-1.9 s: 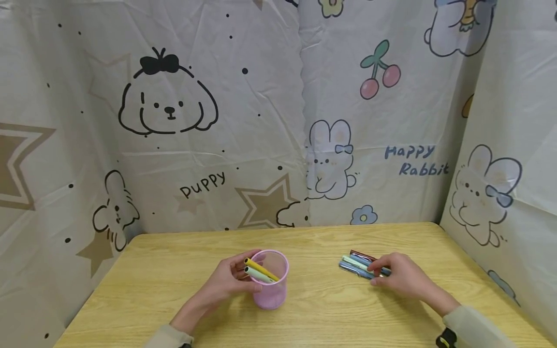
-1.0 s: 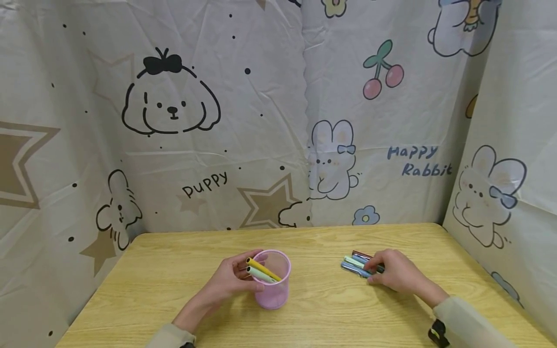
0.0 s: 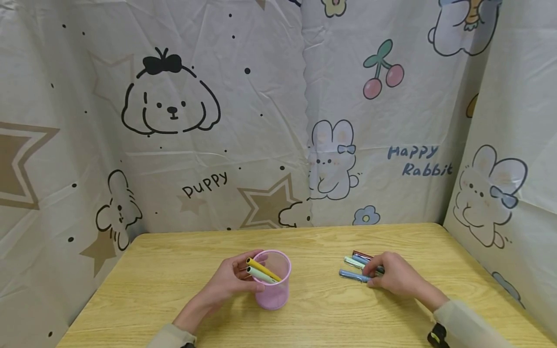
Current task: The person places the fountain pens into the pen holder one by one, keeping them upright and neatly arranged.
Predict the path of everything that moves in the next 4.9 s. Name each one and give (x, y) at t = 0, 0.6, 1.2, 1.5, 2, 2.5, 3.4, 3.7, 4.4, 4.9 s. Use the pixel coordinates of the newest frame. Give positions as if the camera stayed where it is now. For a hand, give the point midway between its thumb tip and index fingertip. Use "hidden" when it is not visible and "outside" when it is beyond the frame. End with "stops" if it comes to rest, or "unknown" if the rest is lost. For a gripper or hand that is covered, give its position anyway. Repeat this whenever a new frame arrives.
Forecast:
gray-blue fountain pen: (368, 279) (368, 285) (369, 286) (369, 286) (368, 287) (368, 287) (369, 287) (368, 287) (363, 284) (357, 283)
right hand: (361, 278) (361, 284) (361, 285) (360, 286) (360, 286) (359, 286) (360, 287) (360, 287) (355, 284) (350, 281)

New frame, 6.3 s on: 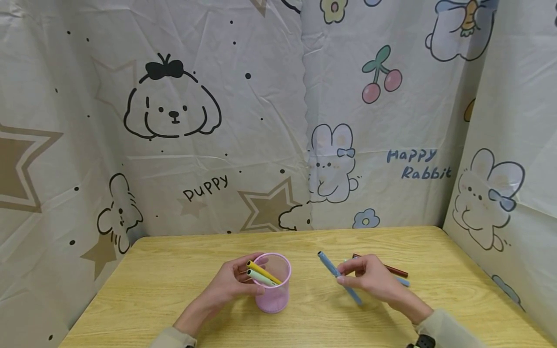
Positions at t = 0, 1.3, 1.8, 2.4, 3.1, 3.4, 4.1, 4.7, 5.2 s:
gray-blue fountain pen: (340, 278) (311, 262) (298, 251) (284, 243) (279, 248) (278, 252) (278, 259) (270, 272) (270, 272)
right hand: (335, 273) (308, 258) (295, 248) (281, 241) (277, 245) (276, 248) (276, 256) (297, 259) (329, 262)

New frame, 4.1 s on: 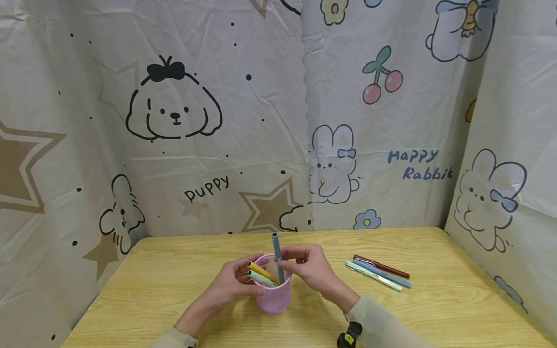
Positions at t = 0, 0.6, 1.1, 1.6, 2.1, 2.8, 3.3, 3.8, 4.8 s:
gray-blue fountain pen: (278, 260) (270, 273) stops
right hand: (277, 256) (298, 260) (330, 263) (351, 269) (363, 271) (365, 272) (367, 274) (365, 279) (363, 283)

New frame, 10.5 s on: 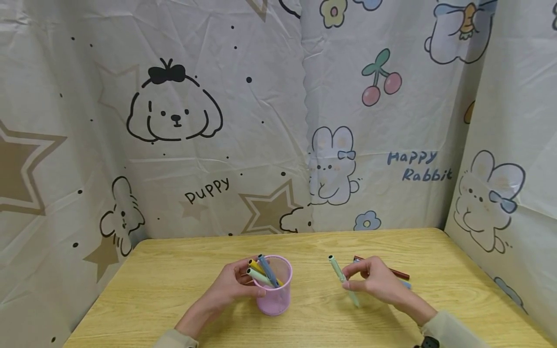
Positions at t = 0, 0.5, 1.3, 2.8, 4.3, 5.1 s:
pale green fountain pen: (346, 281) (339, 279) (325, 274) (288, 253) (276, 268) (273, 275)
right hand: (338, 278) (333, 275) (319, 271) (285, 253) (274, 267) (275, 273)

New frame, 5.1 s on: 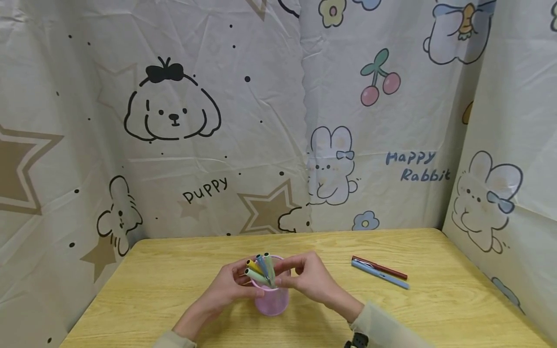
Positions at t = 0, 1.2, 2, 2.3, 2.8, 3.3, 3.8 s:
right hand: (273, 273) (339, 279) (365, 284) (370, 281) (374, 274) stops

